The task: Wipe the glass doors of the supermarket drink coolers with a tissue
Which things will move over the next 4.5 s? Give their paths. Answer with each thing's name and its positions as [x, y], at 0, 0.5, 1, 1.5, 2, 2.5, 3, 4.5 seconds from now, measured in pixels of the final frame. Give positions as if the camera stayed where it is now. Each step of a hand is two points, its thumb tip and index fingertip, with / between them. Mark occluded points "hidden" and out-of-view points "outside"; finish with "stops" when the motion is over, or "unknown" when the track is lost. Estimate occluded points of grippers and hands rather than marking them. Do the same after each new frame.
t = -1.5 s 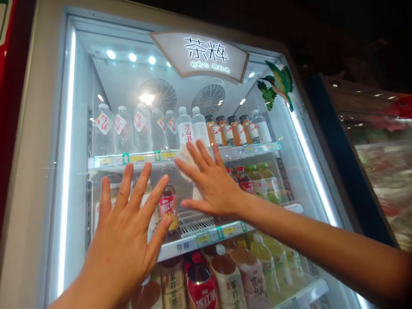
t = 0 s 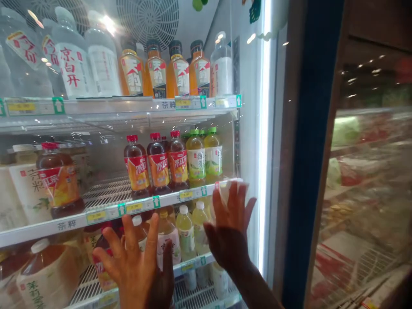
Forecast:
white tissue: [230, 192] [174, 261] [92, 250] outside [8, 231] [93, 295] [190, 225] [188, 278]
left hand: [159, 243]/[154, 220] [126, 275]/[125, 251] outside outside outside outside/[16, 301] [129, 292]/[128, 266] outside
right hand: [204, 224]/[216, 198] [152, 268]/[154, 239] outside/[46, 284] outside outside outside/[73, 294] [182, 278]/[167, 250] outside/[173, 289]

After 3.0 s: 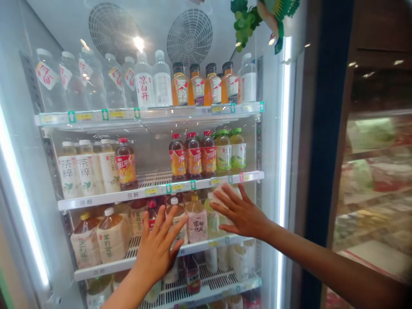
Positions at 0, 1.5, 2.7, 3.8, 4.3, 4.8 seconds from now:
white tissue: [223, 200] [222, 240] outside [201, 305] outside outside
left hand: [184, 238]/[187, 217] [170, 273]/[180, 255] outside outside outside outside
right hand: [218, 238]/[207, 215] [204, 268]/[212, 243] outside outside outside outside

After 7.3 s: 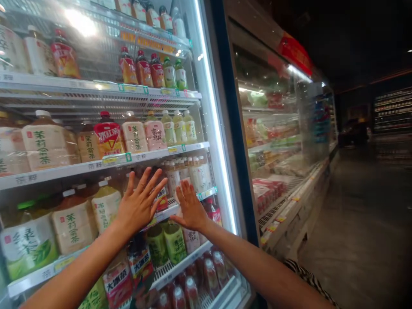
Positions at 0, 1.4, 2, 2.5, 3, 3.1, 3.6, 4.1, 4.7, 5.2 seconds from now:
white tissue: [184, 189] [229, 189] [182, 203] [123, 182] [57, 207] [63, 230] [51, 181] [141, 178] [176, 248] [194, 219]
left hand: [163, 199]/[168, 178] [203, 225]/[208, 206] [163, 234]/[168, 211] [86, 251]/[78, 224] [36, 279]/[14, 252] [28, 284]/[6, 257] [35, 285]/[11, 259] [100, 249]/[88, 224] [149, 277]/[147, 254] [170, 263]/[169, 243]
right hand: [166, 208]/[177, 178] [212, 207]/[227, 190] [164, 230]/[176, 201] [113, 229]/[109, 191] [72, 248]/[44, 210] [77, 266]/[40, 239] [63, 238]/[32, 213] [125, 212]/[129, 178] [156, 266]/[169, 238] [177, 248]/[191, 224]

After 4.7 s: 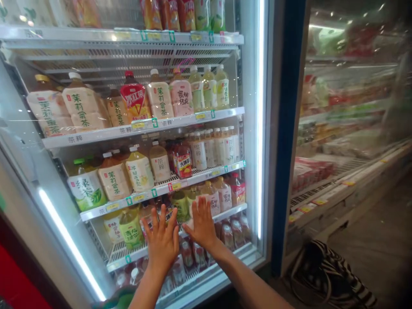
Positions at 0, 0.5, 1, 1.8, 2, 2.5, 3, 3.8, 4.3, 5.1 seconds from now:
white tissue: [200, 207] [218, 185] [236, 208] [242, 176] [196, 200] [135, 194] [104, 203] [174, 162] [192, 153] [231, 134]
left hand: [176, 224]/[174, 207] [193, 218]/[194, 202] [204, 210]/[205, 194] [193, 210]/[194, 194] [173, 212]/[169, 195] [120, 237]/[104, 221] [99, 248]/[78, 235] [155, 184]/[148, 163] [170, 157]/[174, 133] [191, 163]/[198, 142]
right hand: [181, 218]/[193, 198] [199, 208]/[216, 190] [222, 204]/[238, 188] [224, 184]/[243, 172] [182, 204]/[197, 180] [121, 228]/[119, 198] [100, 246]/[92, 216] [160, 183]/[167, 154] [178, 171]/[187, 141] [209, 152]/[229, 129]

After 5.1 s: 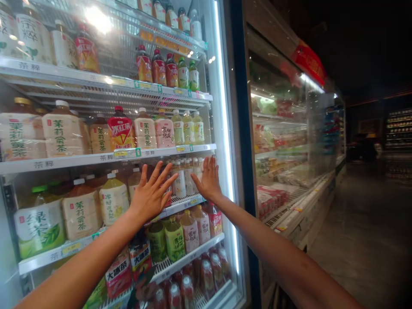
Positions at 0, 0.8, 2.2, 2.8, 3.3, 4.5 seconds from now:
white tissue: [207, 169] [182, 186] [108, 187] [164, 170] [188, 212] [175, 216]
right hand: [188, 184]/[205, 165] [169, 189]/[185, 165] [103, 226]/[97, 186] [142, 202]/[154, 172] [165, 223]/[180, 197] [154, 235]/[164, 208]

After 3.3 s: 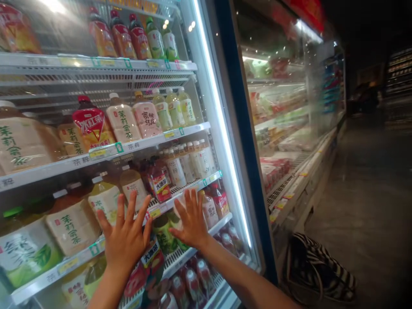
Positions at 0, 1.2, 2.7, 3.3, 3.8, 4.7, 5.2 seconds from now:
white tissue: [187, 206] [174, 214] [174, 230] [158, 176] [112, 169] [87, 188] [93, 217]
left hand: [153, 220]/[149, 199] [153, 220]/[149, 199] [152, 220]/[148, 200] [149, 223]/[146, 202] [58, 209]/[26, 181] [49, 220]/[35, 192] [52, 219]/[34, 190]
right hand: [164, 222]/[175, 192] [154, 238]/[159, 208] [158, 240]/[164, 210] [146, 201]/[150, 174] [102, 200]/[97, 165] [82, 227]/[73, 188] [78, 261]/[71, 213]

